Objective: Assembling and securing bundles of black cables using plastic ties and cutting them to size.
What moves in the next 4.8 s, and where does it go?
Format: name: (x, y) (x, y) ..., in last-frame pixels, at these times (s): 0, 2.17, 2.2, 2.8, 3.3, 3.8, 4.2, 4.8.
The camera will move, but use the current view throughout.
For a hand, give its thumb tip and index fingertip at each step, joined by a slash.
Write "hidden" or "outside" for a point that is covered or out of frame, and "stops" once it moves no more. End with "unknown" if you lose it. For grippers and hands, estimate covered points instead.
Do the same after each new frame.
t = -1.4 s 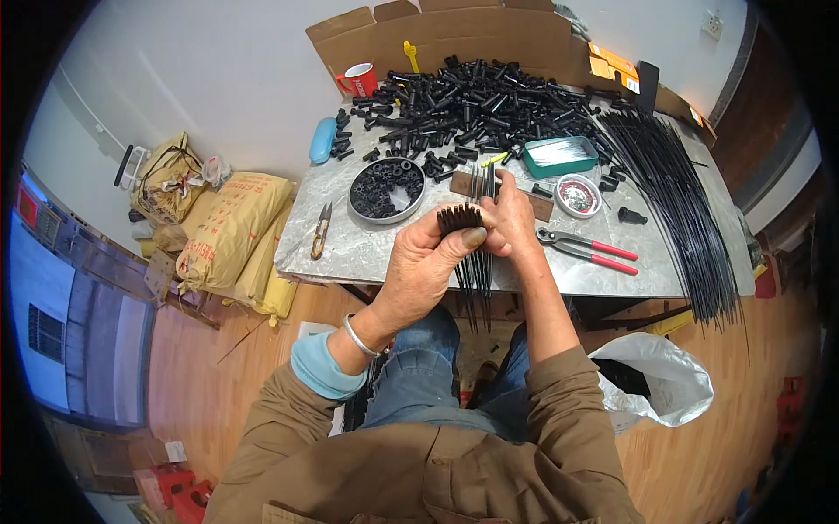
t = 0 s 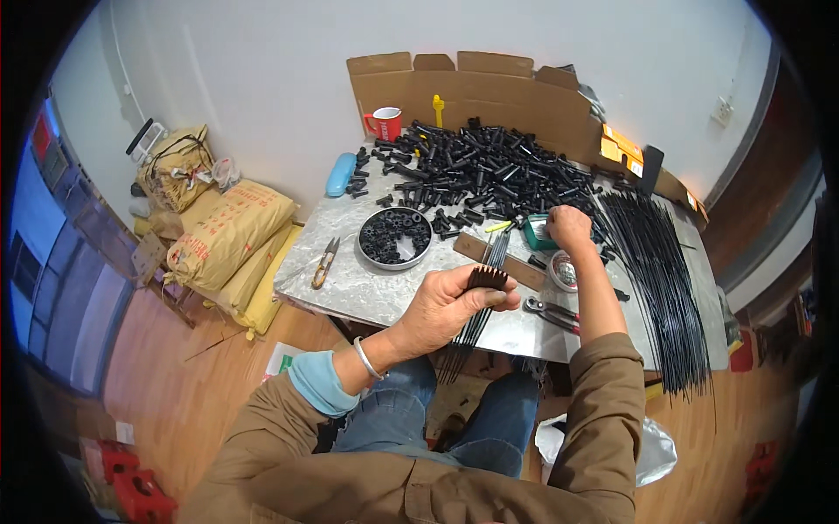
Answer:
thin silver wire: hidden (517, 273) (517, 273) (522, 270) (511, 266) (510, 267) (509, 266) (503, 262)
left hand: (496, 295)/(509, 285) (505, 292)/(520, 286) (506, 292)/(521, 287) (512, 298)/(527, 289) (506, 293)/(522, 284) (507, 297)/(522, 291) (505, 298)/(521, 289) (505, 298)/(516, 285)
right hand: (554, 223)/(554, 225) (534, 286)/(535, 281) (535, 286)/(537, 280) (538, 274)/(540, 270) (527, 272)/(529, 264) (522, 269)/(522, 264) (522, 268)/(524, 260) (507, 267)/(521, 257)

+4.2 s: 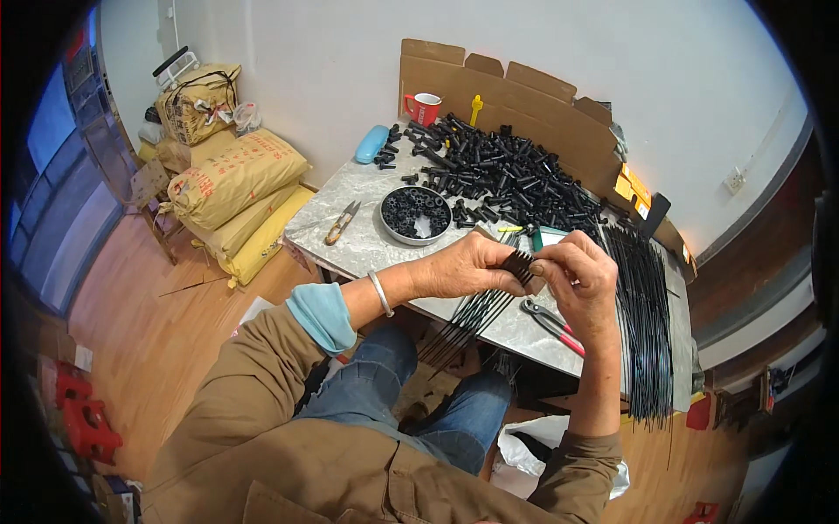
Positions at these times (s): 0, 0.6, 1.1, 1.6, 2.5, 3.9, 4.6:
bundle of black umbrella ribs: (485, 307) (482, 302) (482, 304) (477, 309) (491, 315) (469, 310) (465, 305)
thin silver wire: (531, 258) (526, 254) hidden hidden hidden (478, 324) (467, 336)
left hand: (519, 287)/(533, 283) (518, 287)/(529, 278) (521, 291)/(522, 291) (513, 302)/(516, 287) (468, 351)/(486, 293) (459, 363)/(481, 304) (457, 364)/(480, 304)
right hand: (541, 263)/(545, 256) (528, 260)/(542, 253) (521, 257)/(540, 253) (513, 241)/(520, 240) (513, 263)/(513, 253) (523, 258)/(518, 253) (522, 258)/(517, 253)

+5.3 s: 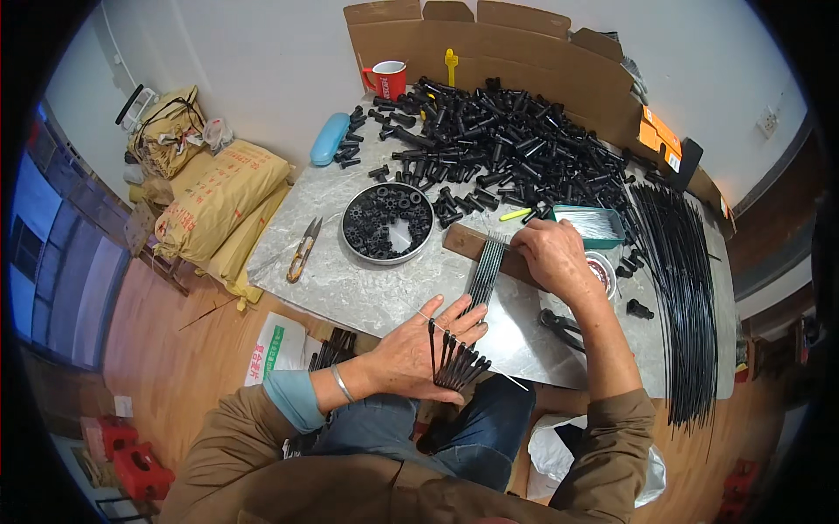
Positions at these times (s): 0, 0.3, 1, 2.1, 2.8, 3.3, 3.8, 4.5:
thin silver wire: (477, 355) (482, 350) (493, 344) (498, 339) (481, 341) (487, 336) (491, 342) (481, 353)
right hand: (526, 247)/(524, 247) (518, 243)/(514, 236) (536, 248)/(532, 248) (533, 247)/(529, 248) (530, 246)/(527, 242) (519, 241)/(518, 237) (585, 229)/(587, 223) (546, 257)/(540, 251)

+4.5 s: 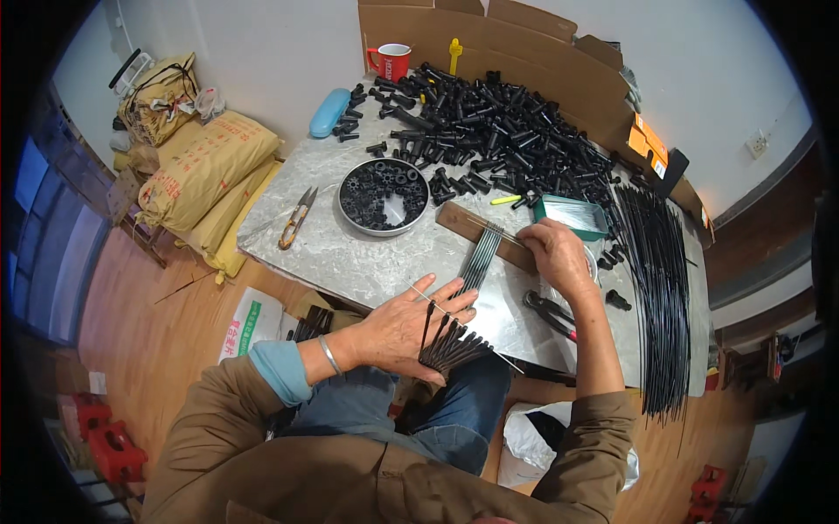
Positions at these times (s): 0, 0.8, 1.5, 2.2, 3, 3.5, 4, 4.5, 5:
bundle of black umbrella ribs: (459, 318) (460, 317) (462, 317) (462, 316) (332, 238) (416, 414) (444, 358) (424, 334) (438, 380)
thin silver wire: (467, 329) (471, 326) (486, 320) (488, 311) hidden hidden hidden hidden (441, 350)
thin silver wire: (501, 233) (499, 231) (487, 222) (490, 224) hidden hidden hidden hidden (440, 358)
left hand: (438, 381)/(470, 313) (439, 382)/(474, 311) (441, 381)/(472, 310) (441, 379)/(472, 308) (359, 193)/(392, 189) (401, 429)/(412, 389) (434, 376)/(427, 385) (427, 374)/(429, 375) (457, 379)/(459, 384)
right hand: (532, 242)/(527, 236) (529, 241)/(523, 234) (508, 222)/(507, 212) (521, 230)/(519, 230) (410, 361)/(392, 339) (421, 425)/(420, 427) (397, 477)/(384, 458) (383, 416)/(382, 407) (436, 427)/(432, 417)

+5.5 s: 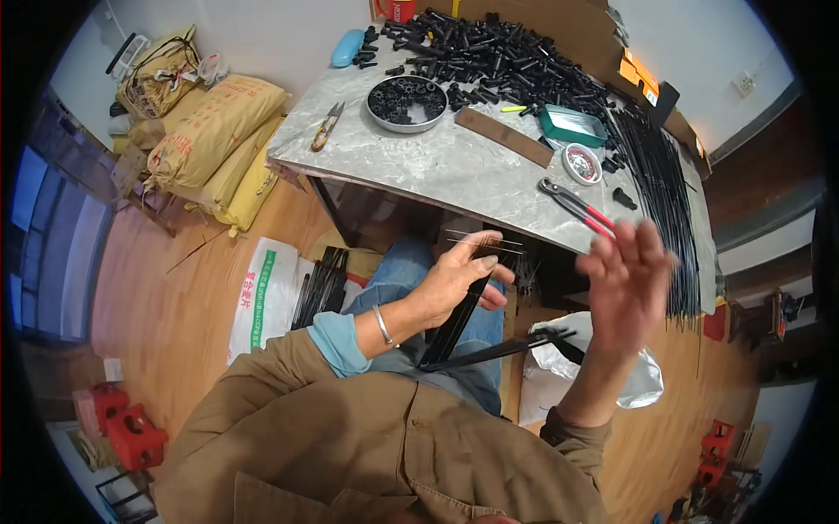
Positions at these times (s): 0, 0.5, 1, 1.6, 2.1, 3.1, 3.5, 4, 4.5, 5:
bundle of black umbrella ribs: (459, 312) (466, 315) (467, 302) (474, 293) (476, 292) (452, 315) stops
thin silver wire: (485, 238) (497, 251) (505, 249) (507, 244) (508, 244) (494, 239) (496, 240) (502, 244) (497, 239) (495, 237)
thin silver wire: (486, 246) (498, 261) (503, 258) (504, 251) (506, 252) (485, 248) (489, 247) (495, 251) (488, 247) (488, 245)
black plastic umbrella runner: hidden hidden hidden hidden hidden (431, 218) (449, 208) (445, 211) stops
left hand: (494, 261)/(504, 262) (485, 264)/(500, 257) (484, 190)/(510, 251) (490, 80)/(486, 77) (490, 102)/(492, 98) (458, 218)/(466, 225) (478, 211)/(483, 216) (477, 218)/(482, 220) stops
right hand: (675, 261)/(644, 228) (469, 288)/(455, 285) (470, 278)/(446, 274) (481, 264)/(463, 264) (483, 265)/(464, 265) (465, 269)/(453, 270) (464, 268)/(454, 272) (470, 270)/(456, 274) (467, 268)/(452, 267) (464, 266)/(453, 264)

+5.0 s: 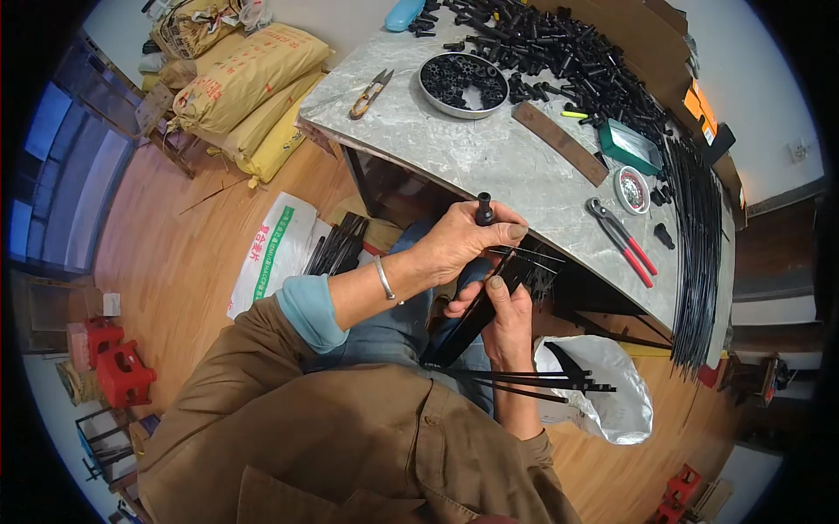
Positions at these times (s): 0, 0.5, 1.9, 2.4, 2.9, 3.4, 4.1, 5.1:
thin silver wire: (534, 253) (534, 258) (506, 245) (505, 253) (521, 252) stops
thin silver wire: (524, 259) (523, 263) (503, 250) (503, 258) (517, 258) (517, 256) (511, 253) (517, 255)
black plastic umbrella runner: (484, 211) (466, 206) (455, 228) (457, 236) (458, 241) (515, 207) (515, 207) (513, 217)
left hand: (520, 232)/(521, 229) (508, 225)/(508, 225) (487, 250)/(489, 240) (487, 256)/(492, 250) (492, 249)/(490, 250) (545, 216)/(526, 245) (530, 227)/(541, 208) (532, 204)/(518, 227)
right hand: (496, 277)/(483, 270) (489, 276)/(490, 264) (473, 275)/(461, 285) (463, 287)/(449, 285) (479, 274)/(490, 255) (488, 268)/(490, 260) (493, 261)/(490, 256) (492, 260)/(490, 257)

